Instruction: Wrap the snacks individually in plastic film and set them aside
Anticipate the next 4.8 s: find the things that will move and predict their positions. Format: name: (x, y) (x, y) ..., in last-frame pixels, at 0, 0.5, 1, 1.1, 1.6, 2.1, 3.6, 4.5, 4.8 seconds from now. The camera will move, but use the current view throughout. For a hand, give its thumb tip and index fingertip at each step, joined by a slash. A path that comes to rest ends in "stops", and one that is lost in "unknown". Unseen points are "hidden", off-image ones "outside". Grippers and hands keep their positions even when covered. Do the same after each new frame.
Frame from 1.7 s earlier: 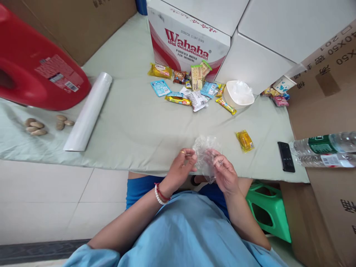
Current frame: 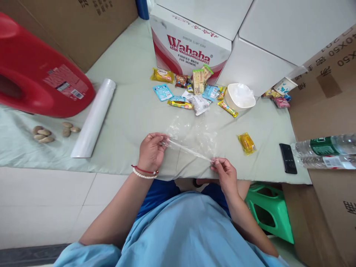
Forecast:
clear plastic film sheet: (192, 141) (193, 146) (196, 147) (197, 148) (193, 149) (192, 149) (189, 151) stops
long white snack packet: (189, 96) (189, 96) (189, 96) (189, 96) (189, 96) (189, 96) (202, 99) (192, 135) (192, 135)
white snack packet with dark edge: (200, 105) (200, 105) (200, 105) (200, 105) (200, 105) (200, 105) hidden hidden (216, 114)
left hand: (166, 137)/(160, 136) (167, 153)/(169, 148) (188, 141)/(189, 129) (186, 142)/(186, 129) (181, 148)/(182, 134) (179, 131)/(178, 120) stops
right hand: (216, 161)/(214, 162) (220, 135)/(222, 131) (221, 150)/(223, 144) (226, 148)/(228, 145) (193, 163)/(188, 160) (208, 136)/(208, 127) (206, 109)/(207, 102) (205, 102)/(213, 98) (213, 116)/(212, 112)

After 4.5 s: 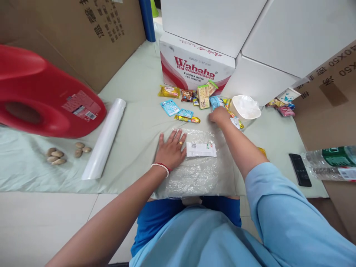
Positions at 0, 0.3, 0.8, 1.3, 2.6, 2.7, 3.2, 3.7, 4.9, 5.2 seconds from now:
long white snack packet: (201, 149) (201, 149) (196, 148) (205, 149) (199, 155) (199, 155) (201, 156) (202, 156) (198, 158) (200, 157)
white snack packet with dark edge: hidden (224, 127) (235, 131) stops
left hand: (186, 146)/(186, 134) (186, 146)/(186, 134) (186, 146)/(186, 134) (188, 145)/(187, 133) (185, 144)/(186, 134) (186, 144)/(186, 133) (186, 144)/(186, 133) (181, 147)/(185, 135) (168, 194)/(178, 174) (167, 193)/(179, 174)
right hand: (210, 114)/(218, 109) (220, 129)/(219, 124) (196, 156)/(193, 142) (207, 157)/(203, 143) (200, 164)/(198, 149) (200, 163)/(198, 149) (202, 163)/(198, 151) (210, 168)/(208, 154) (204, 164)/(201, 154) (206, 164)/(202, 153)

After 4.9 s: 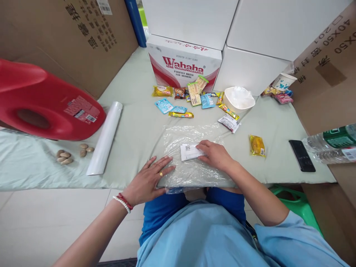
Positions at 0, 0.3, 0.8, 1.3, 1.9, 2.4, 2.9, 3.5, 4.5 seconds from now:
clear plastic film sheet: (195, 159) (195, 159) (196, 160) (192, 146) (189, 143) (189, 150) (192, 152) (200, 147) (192, 148)
long white snack packet: (194, 151) (196, 150) (198, 151) (198, 151) (203, 149) (200, 150) (196, 150) (197, 147) (192, 148)
left hand: (167, 187)/(175, 168) (166, 186)/(176, 167) (171, 182)/(175, 172) (167, 158)/(166, 163) (196, 157)/(206, 152) (195, 152)/(199, 150) (150, 137)/(160, 137) (197, 149)/(199, 153) (193, 150)/(187, 141)
right hand: (200, 157)/(196, 147) (202, 156)/(198, 146) (220, 187)/(216, 173) (218, 141)/(216, 142) (198, 130)/(194, 120) (202, 145)/(196, 146) (205, 157)/(193, 157) (204, 162)/(196, 161) (200, 146)/(198, 149)

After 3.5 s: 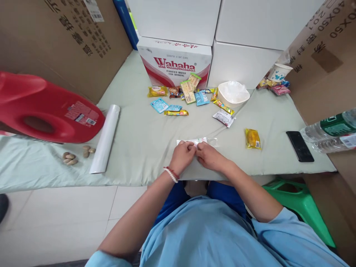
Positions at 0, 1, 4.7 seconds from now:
clear plastic film sheet: (196, 143) (187, 145) hidden
left hand: (191, 145)/(193, 149) (188, 146)/(182, 138) unknown
right hand: (199, 157)/(192, 157) (194, 142)/(193, 145) (247, 88)/(249, 87)

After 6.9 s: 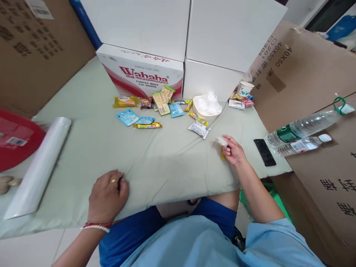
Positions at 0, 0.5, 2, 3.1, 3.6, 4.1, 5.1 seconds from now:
crumpled clear plastic film: (221, 142) (206, 144) (169, 138) (168, 139) (172, 142) (167, 143) (171, 148)
left hand: (124, 180)/(125, 176) (124, 178)/(125, 177) (159, 136)/(162, 135) (161, 135)/(158, 140) (157, 134)/(164, 138) (159, 138)/(154, 139) (149, 142)/(144, 133)
right hand: (224, 139)/(224, 136) (209, 146)/(211, 147) (179, 131)/(180, 135) (177, 134)/(178, 137) (182, 135)/(182, 139) (182, 133)/(183, 136) (201, 136)/(205, 136)

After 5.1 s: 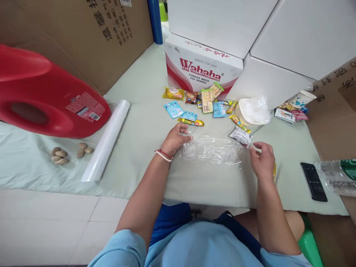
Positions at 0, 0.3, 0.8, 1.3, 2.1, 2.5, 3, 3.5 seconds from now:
crumpled clear plastic film: (212, 151) (209, 150) (218, 151) (216, 151) (212, 150) (213, 149) (212, 147) (209, 159)
left hand: (193, 139)/(188, 129) (194, 138)/(188, 128) (190, 124)/(182, 127) (207, 148)/(201, 145) (201, 138)/(192, 138) (203, 139)/(192, 138) (204, 137)/(191, 137) (200, 149)/(198, 143)
right hand: (247, 146)/(250, 146) (206, 161)/(204, 157) (210, 154)/(212, 157) (210, 154)/(211, 154) (211, 155)/(211, 158) (209, 156)/(208, 157) (202, 154)/(205, 150) (207, 150)/(208, 152)

